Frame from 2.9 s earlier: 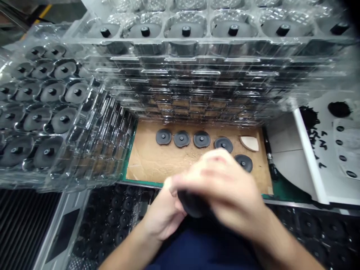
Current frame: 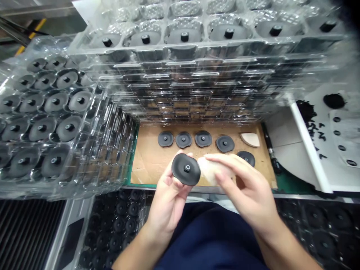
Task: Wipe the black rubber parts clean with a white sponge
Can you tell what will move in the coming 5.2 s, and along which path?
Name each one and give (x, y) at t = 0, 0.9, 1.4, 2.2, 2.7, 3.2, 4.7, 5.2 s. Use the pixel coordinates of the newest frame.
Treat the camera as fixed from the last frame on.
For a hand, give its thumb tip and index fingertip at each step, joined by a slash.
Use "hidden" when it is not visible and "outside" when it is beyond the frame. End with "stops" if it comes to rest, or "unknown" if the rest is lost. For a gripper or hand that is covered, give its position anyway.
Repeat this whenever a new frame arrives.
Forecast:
black rubber disc part: (186, 170) (189, 171) (196, 187) (191, 193) (194, 200) (193, 187) (195, 198) (189, 189)
white wedge sponge: (213, 170) (184, 182) (214, 187) (215, 161) (199, 177) (170, 210) (180, 186) (203, 168)
left hand: (183, 176)/(183, 155) (191, 182)/(188, 159) (200, 197)/(193, 167) (190, 197)/(194, 170) (194, 195)/(201, 173) (194, 206)/(192, 171) (203, 203)/(202, 185) (174, 191)/(196, 173)
right hand: (210, 176)/(200, 165) (200, 188)/(184, 175) (216, 192)/(200, 182) (213, 157)/(207, 150) (201, 192)/(177, 195) (193, 199)/(166, 204) (202, 187)/(180, 198) (201, 163)/(195, 163)

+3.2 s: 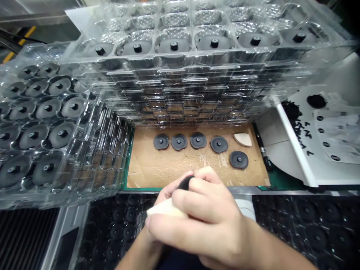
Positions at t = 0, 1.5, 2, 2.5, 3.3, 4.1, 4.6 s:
black rubber disc part: (188, 187) (190, 198) (183, 189) (191, 184) (152, 217) outside hidden
white wedge sponge: (165, 211) (175, 187) (199, 169) (196, 169) stops
left hand: (188, 205)/(186, 172) (196, 202)/(196, 185) (168, 192)/(190, 174) (196, 203)/(154, 158) (142, 225)/(145, 220) outside (154, 207)/(163, 201)
right hand: (184, 197)/(160, 204) (194, 186)/(174, 198) (196, 164)/(190, 164) (207, 173)/(200, 167) (174, 212)/(172, 209) (169, 217)/(158, 198) (195, 177)/(182, 162)

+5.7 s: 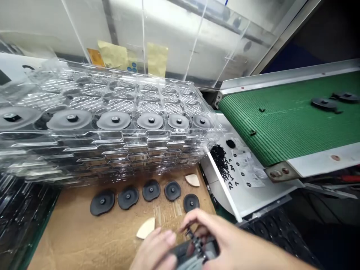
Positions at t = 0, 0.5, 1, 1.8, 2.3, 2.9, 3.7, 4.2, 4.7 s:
white wedge sponge: (146, 229) (146, 229) (140, 247) outside outside (158, 228) outside outside outside
black rubber disc part: (195, 244) (133, 263) outside outside outside outside outside outside outside
right hand: outside/(181, 232) (165, 240)/(157, 227) (144, 245)/(140, 238) outside outside (155, 232)/(150, 226) outside outside outside/(114, 269)

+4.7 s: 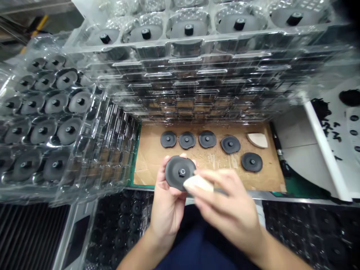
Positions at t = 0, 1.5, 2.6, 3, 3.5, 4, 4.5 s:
white wedge sponge: (198, 185) (199, 196) (197, 198) (203, 181) (206, 170) (219, 178) (217, 189)
black rubber disc part: (181, 173) (209, 226) (208, 224) (204, 205) (203, 191) (194, 188) (178, 164)
left hand: (188, 185)/(170, 160) (203, 207)/(221, 209) (210, 209)/(221, 206) (202, 201)/(221, 195) (193, 198)/(207, 166) (189, 210)/(189, 164) (170, 173)/(172, 149)
right hand: (203, 182)/(192, 176) (215, 199)/(190, 202) (220, 197)/(188, 198) (222, 189)/(192, 188) (226, 179)/(198, 170) (221, 181)/(199, 165) (223, 181)/(206, 187)

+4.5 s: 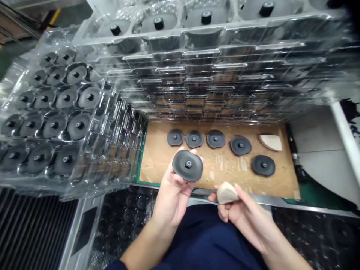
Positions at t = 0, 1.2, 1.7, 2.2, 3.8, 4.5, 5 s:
white wedge sponge: (227, 194) (209, 211) (220, 169) (218, 163) (195, 181) (202, 218) (211, 181)
black rubber disc part: (188, 166) (200, 187) (216, 186) hidden (211, 200) hidden hidden
left hand: (180, 175)/(181, 150) (210, 193)/(200, 164) (217, 202)/(209, 163) unknown
right hand: (233, 186)/(215, 191) (210, 200)/(193, 195) (243, 189)/(222, 182) (236, 170)/(217, 167) (220, 182)/(197, 186) (236, 214)/(213, 205) (230, 198)/(204, 195)

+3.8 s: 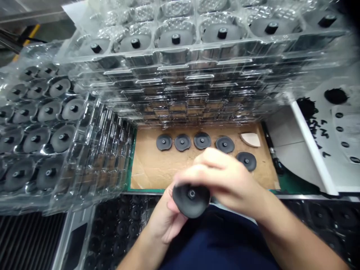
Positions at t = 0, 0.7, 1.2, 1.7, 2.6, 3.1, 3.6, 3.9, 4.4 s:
white wedge sponge: (179, 181) (184, 214) (193, 179) (189, 168) (174, 175) (179, 174) (196, 164) stops
black rubber disc part: (191, 196) hidden hidden (185, 187) (180, 193) (177, 196) (162, 192) (176, 197) (190, 214)
right hand: (196, 178)/(178, 184) (209, 205)/(190, 199) (203, 190)/(183, 192) (201, 174)/(183, 173) (182, 191)/(169, 183) (192, 172)/(177, 177) (200, 166)/(193, 157) (206, 176)/(200, 171) (203, 223)/(197, 213)

